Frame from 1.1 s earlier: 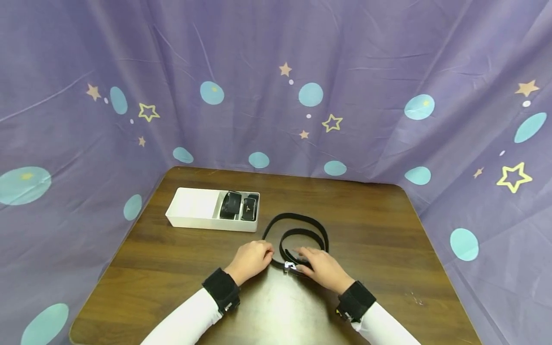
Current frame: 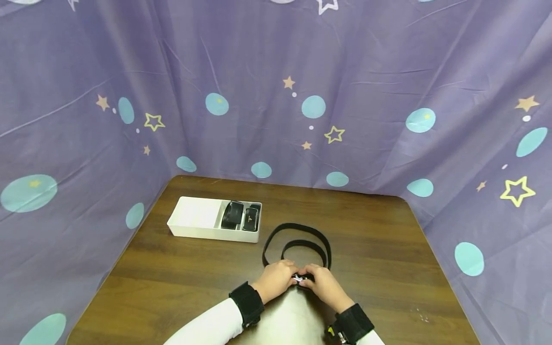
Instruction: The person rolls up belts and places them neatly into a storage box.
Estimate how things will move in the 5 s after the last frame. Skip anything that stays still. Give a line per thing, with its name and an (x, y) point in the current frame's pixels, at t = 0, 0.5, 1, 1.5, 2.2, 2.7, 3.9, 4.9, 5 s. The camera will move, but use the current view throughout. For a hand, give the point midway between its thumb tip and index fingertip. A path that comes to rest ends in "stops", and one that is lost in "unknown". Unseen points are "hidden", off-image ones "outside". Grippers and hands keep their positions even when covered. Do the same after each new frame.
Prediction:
black belt with silver buckle: (298, 252) (298, 252) (297, 252) (297, 252) (299, 253) (297, 266) (298, 270) (295, 280) (294, 281)
left hand: (303, 279) (303, 279) (303, 279) (303, 278) (299, 273) (286, 279) (298, 290) (301, 251) (299, 250)
right hand: (305, 282) (304, 281) (305, 281) (305, 281) (304, 288) (333, 290) (304, 249) (293, 293) (296, 295)

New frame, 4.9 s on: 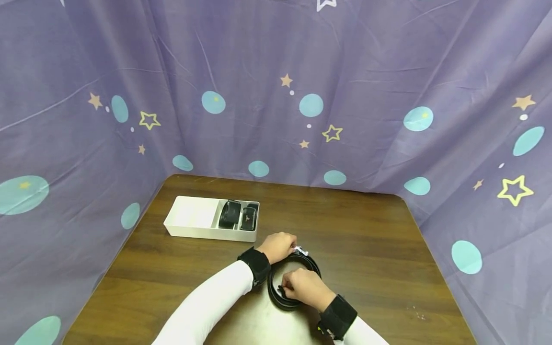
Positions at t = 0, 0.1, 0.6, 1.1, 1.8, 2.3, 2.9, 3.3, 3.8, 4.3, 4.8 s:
black belt with silver buckle: (293, 280) (292, 281) (316, 254) (292, 260) (292, 262) (295, 259) (294, 262) (286, 261) (304, 280) (301, 283) (300, 286)
left hand: (299, 250) (297, 250) (272, 255) (283, 295) (288, 272) (310, 272) (302, 264) (293, 257) (302, 292) stops
right hand: (291, 293) (294, 295) (322, 262) (297, 255) (303, 258) (293, 290) (294, 298) (326, 306) (331, 251) (297, 259) (295, 263)

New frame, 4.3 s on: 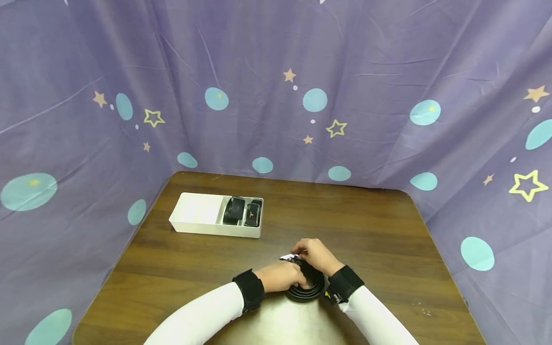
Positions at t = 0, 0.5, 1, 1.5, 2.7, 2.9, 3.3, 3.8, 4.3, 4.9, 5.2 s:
black belt with silver buckle: (304, 280) (304, 283) (303, 283) (304, 283) (304, 283) (305, 282) (298, 281) (294, 281) (316, 250) (294, 259) (296, 257)
left hand: (307, 290) (307, 291) (307, 291) (307, 292) (308, 292) (308, 295) (306, 277) (302, 258) (273, 256) (295, 285) (297, 274)
right hand: (301, 256) (299, 260) (299, 260) (299, 260) (299, 260) (298, 260) (310, 266) (308, 290) (329, 257) (300, 257) (300, 262)

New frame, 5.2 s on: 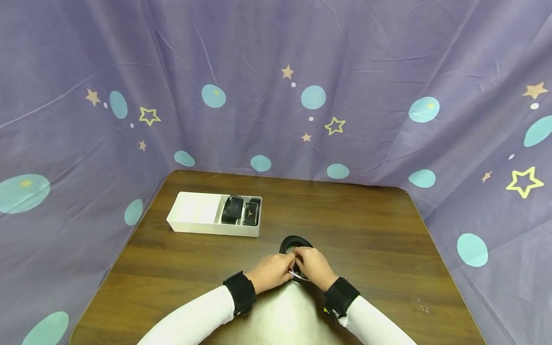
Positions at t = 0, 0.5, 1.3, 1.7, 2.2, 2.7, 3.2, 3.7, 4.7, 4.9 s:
black belt with silver buckle: (295, 256) (297, 255) (297, 256) (299, 256) (296, 260) (305, 276) (302, 277) stops
left hand: (297, 274) (299, 267) (299, 262) (301, 262) (297, 265) (303, 283) (305, 279) (307, 265) (307, 253) (307, 253)
right hand: (299, 261) (300, 268) (304, 275) (300, 281) (325, 315) (353, 257) (298, 250) (307, 244) (308, 281) (306, 282)

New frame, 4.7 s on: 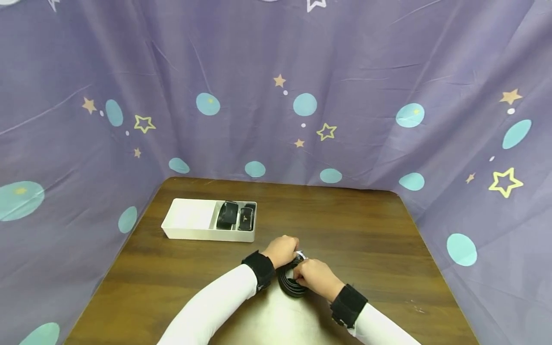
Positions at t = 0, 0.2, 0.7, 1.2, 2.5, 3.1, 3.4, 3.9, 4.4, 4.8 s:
black belt with silver buckle: (293, 278) (293, 278) (310, 266) (291, 261) (295, 263) (295, 263) (295, 261) (292, 259) (289, 254) (305, 282)
left hand: (301, 255) (301, 256) (273, 263) (298, 287) (296, 267) (300, 267) (301, 267) (295, 259) (293, 253) (308, 286)
right hand: (303, 283) (301, 285) (322, 270) (302, 262) (302, 280) (301, 281) (299, 281) (293, 309) (332, 312) (333, 258)

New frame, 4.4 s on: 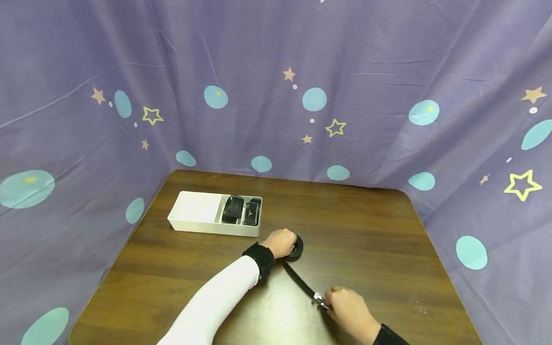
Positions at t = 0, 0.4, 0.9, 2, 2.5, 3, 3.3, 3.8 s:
black belt with silver buckle: (294, 251) (309, 280) (305, 278) (303, 276) (302, 278) (302, 281) (314, 288) (301, 260)
left hand: (298, 250) (312, 283) (312, 282) (311, 267) (307, 257) (298, 250) (291, 247) (285, 262)
right hand: (336, 311) (339, 256) (308, 249) (312, 279) (310, 282) (311, 288) (321, 294) (312, 265)

